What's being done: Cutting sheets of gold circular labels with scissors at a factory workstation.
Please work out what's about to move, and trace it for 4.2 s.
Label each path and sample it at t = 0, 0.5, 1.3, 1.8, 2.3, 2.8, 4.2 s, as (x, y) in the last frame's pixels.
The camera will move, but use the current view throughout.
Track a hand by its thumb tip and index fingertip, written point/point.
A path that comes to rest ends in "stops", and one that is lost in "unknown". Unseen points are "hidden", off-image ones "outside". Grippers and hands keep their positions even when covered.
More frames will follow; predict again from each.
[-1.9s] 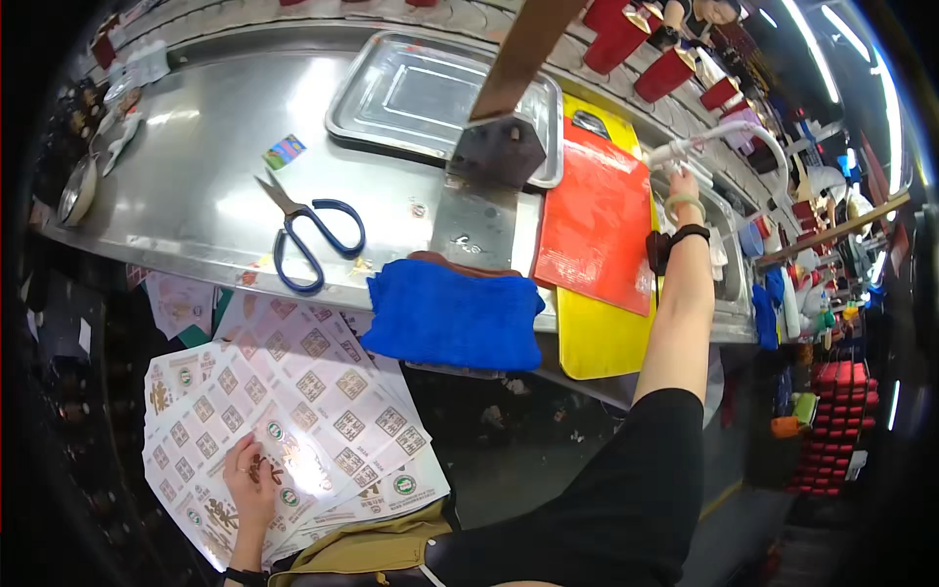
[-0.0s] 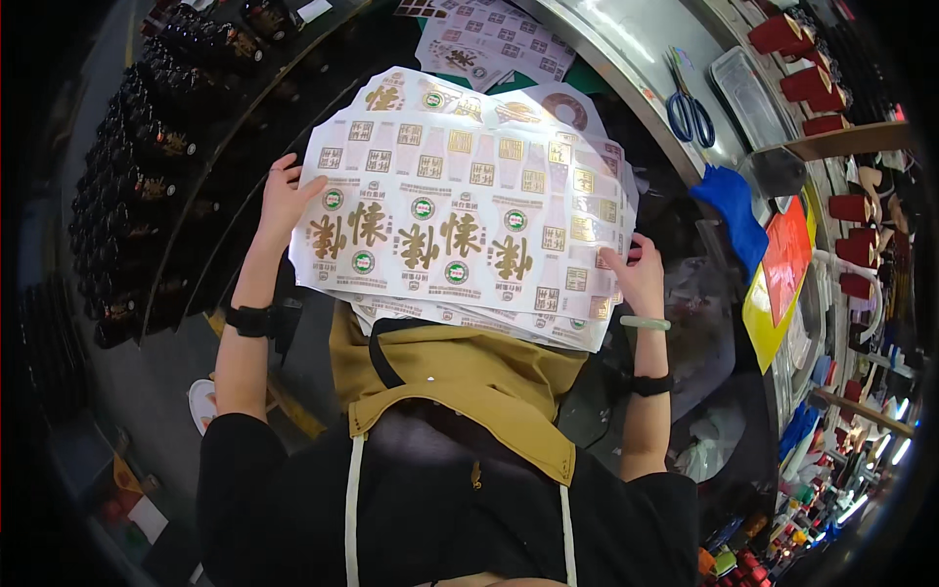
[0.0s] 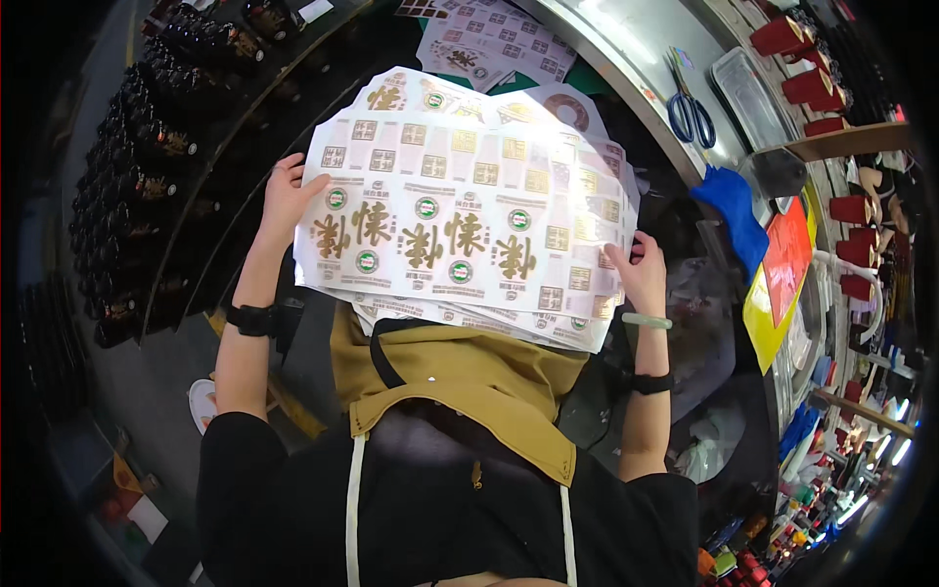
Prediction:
stack of decal sheets with gold squares and characters: (461, 217) (479, 215) (478, 212) (425, 153) (596, 48) hidden hidden
stack of decal sheets with gold characters and green logos: (425, 97) (425, 97) (425, 97) (425, 97) (433, 201) (425, 189) (440, 182)
left hand: (323, 176)/(305, 163) (324, 239)/(333, 228) (328, 202)/(330, 188) (237, 132)/(292, 113) (351, 159)/(340, 122) (339, 154)/(322, 129) (286, 214)/(286, 192)
right hand: (608, 251)/(640, 236) (621, 259)/(644, 229) (660, 265)/(656, 248) (595, 223)/(585, 210) (619, 81)/(603, 73) (660, 99)/(650, 92) (638, 215)/(640, 202)

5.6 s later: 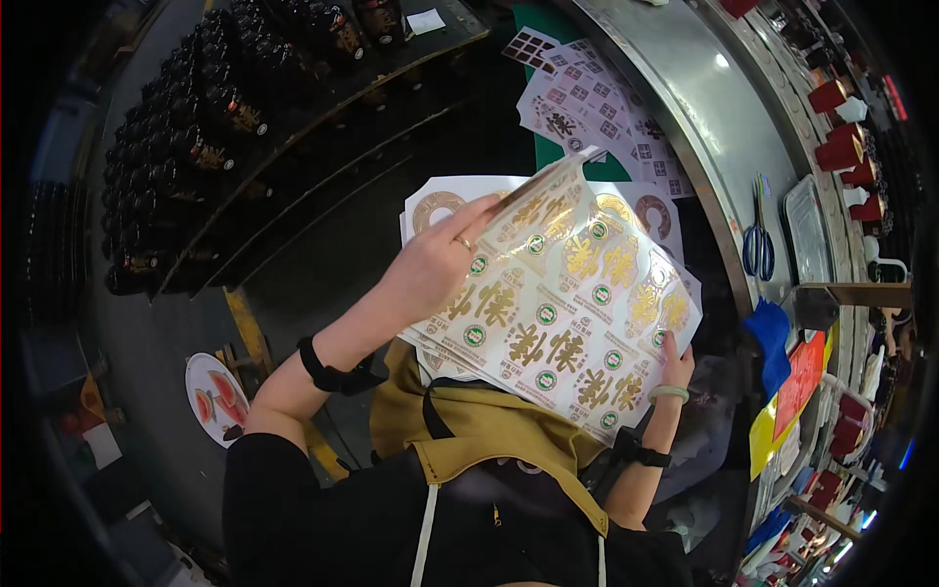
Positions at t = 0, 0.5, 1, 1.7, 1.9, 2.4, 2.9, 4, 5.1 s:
stack of decal sheets with gold characters and green logos: (558, 286) (534, 274) (475, 272) (519, 275) (484, 310) (603, 194) hidden hidden hidden
stack of gold ring label sheets: (536, 235) (536, 235) (536, 235) (536, 235) (536, 235) (536, 235) (536, 235) (514, 276) (531, 289)
left hand: (476, 248)/(500, 204) (426, 247)/(432, 220) (400, 277)/(392, 234) (397, 241)/(400, 227) (374, 215)/(395, 201) (461, 63)/(523, 89) (401, 224)/(373, 182) (421, 241)/(412, 214) (467, 190)/(464, 162)
right hand: (667, 334)/(671, 330) (679, 350)/(671, 333) (537, 269)/(536, 238) (656, 326)/(657, 294) (645, 371)/(634, 348) (676, 298)/(659, 287) (691, 239)/(691, 229) (651, 291)/(655, 289) (649, 337)/(654, 328)

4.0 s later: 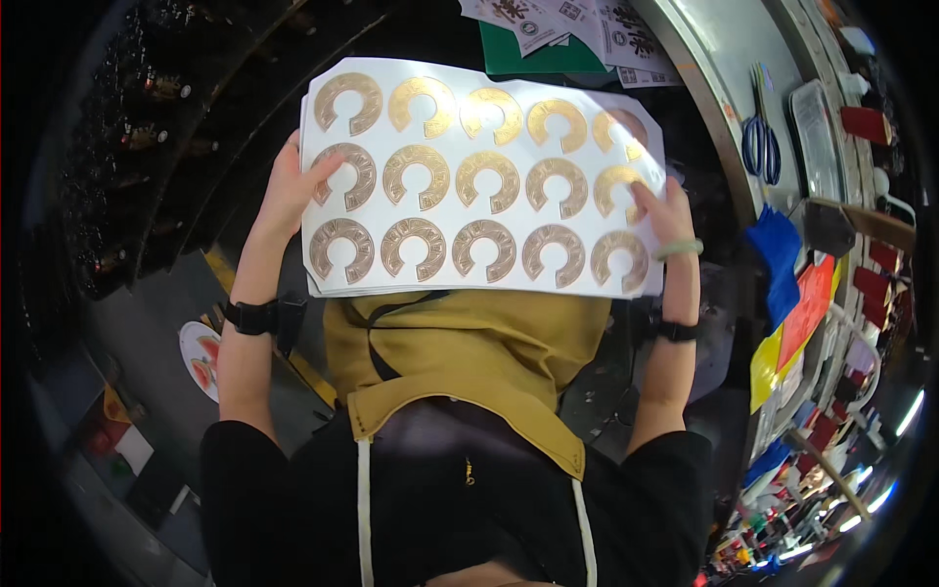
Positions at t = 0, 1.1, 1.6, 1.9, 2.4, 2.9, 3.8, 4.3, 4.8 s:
stack of gold ring label sheets: (484, 179) (504, 191) (499, 201) (500, 199) (505, 200) (499, 195) (611, 151) (525, 148) (475, 114)
left hand: (340, 156)/(332, 130) (381, 90)/(376, 61) (372, 179)/(365, 121) (377, 184)/(387, 131) (397, 190)/(420, 145) (358, 165)/(353, 142) (334, 218)/(342, 200) (325, 181)/(321, 162) (296, 129)/(300, 109)
right hand: (630, 187)/(636, 185) (633, 242)/(639, 230) (628, 240)/(633, 229) (624, 240)/(629, 228) (626, 241)/(631, 228) (628, 241)/(630, 230) (725, 254)/(737, 231) (687, 283)/(692, 274) (645, 259)/(663, 234)

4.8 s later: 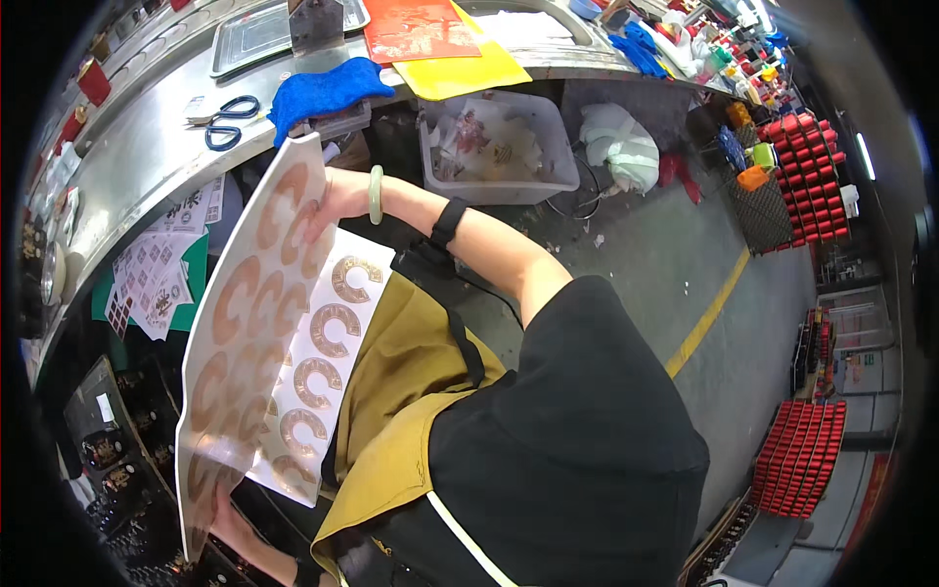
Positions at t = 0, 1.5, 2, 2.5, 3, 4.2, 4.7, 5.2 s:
blue-handled scissors: (225, 119) (237, 110) (223, 200) (298, 423) (292, 426) (299, 428) (308, 423) (311, 428)
stack of gold ring label sheets: (249, 338) (251, 390) (239, 393) (169, 411) (173, 407) (188, 410) (195, 401) (207, 404)
left hand: (214, 480)/(202, 473) (250, 490)/(244, 484) (241, 495)/(232, 489) (196, 518)/(186, 517) (198, 515)/(188, 514) (200, 513)/(188, 509) (203, 505)/(190, 500) (214, 503)/(202, 497)
right hand: (307, 238)/(291, 220) (241, 110)/(247, 90) (244, 236)/(245, 214) (305, 445)/(327, 425) (285, 446)/(311, 438) (287, 436)/(330, 435) (304, 439)/(331, 441) (317, 454)/(349, 446)

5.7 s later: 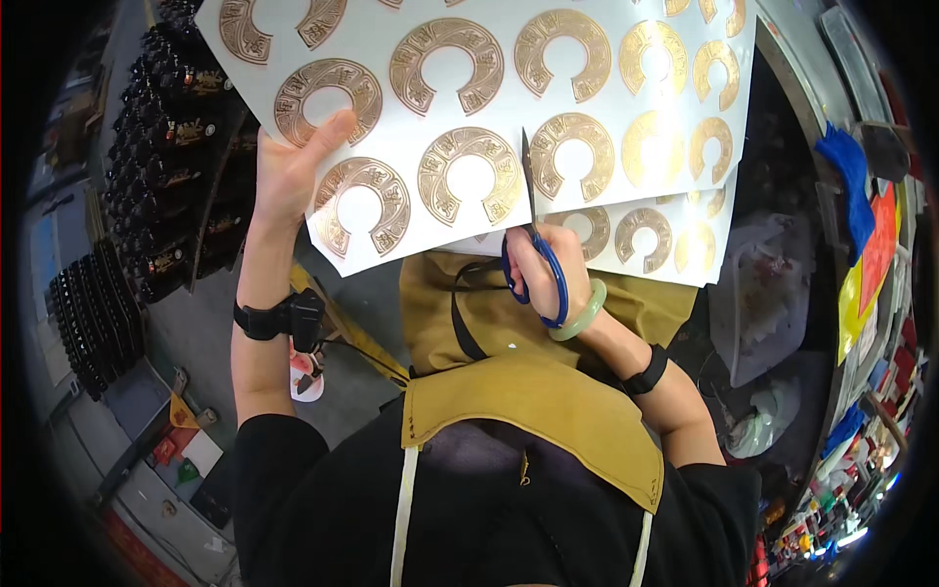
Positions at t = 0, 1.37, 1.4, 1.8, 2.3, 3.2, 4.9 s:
blue-handled scissors: (533, 235) (526, 232) (529, 232) (535, 229) (529, 231) (533, 244) (810, 69)
stack of gold ring label sheets: (514, 81) (482, 88) (486, 87) (503, 96) (505, 108) (514, 106) (566, 110)
left hand: (349, 116)/(344, 91) (357, 141)/(360, 124) (357, 141)/(360, 125) (364, 151)/(363, 128) (373, 161)/(373, 134) (367, 152)/(372, 134) (436, 110)/(434, 100)
right hand: (508, 236)/(516, 266) (541, 196)/(520, 263) (551, 188)/(522, 260) (535, 193)/(516, 275) (533, 204)/(503, 263) (541, 227)/(519, 291) (508, 198)/(499, 132)

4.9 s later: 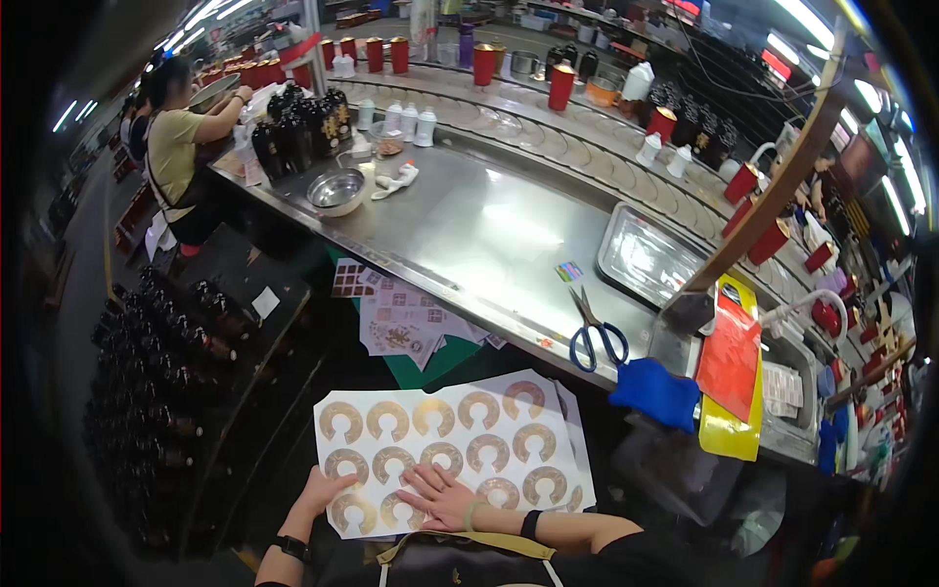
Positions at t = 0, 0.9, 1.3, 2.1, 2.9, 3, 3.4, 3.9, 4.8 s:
stack of gold ring label sheets: (440, 458) (441, 458) (443, 455) (438, 461) (458, 529) (459, 561) (444, 546) (441, 543) (454, 471)
left hand: (357, 479)/(354, 469) (354, 480)/(351, 466) (353, 479)/(350, 466) (349, 481)/(345, 471) (337, 545)/(335, 538) (315, 531)/(327, 550) (331, 545)/(327, 551) (332, 548)/(329, 553) (368, 488)/(356, 475)
right hand: (421, 526)/(401, 489) (421, 525)/(409, 472) (420, 526)/(407, 471) (496, 476)/(498, 454) (585, 518)/(587, 507) (596, 525)/(602, 519) (594, 532)/(604, 523) (592, 535)/(602, 523) (571, 455)/(580, 442)

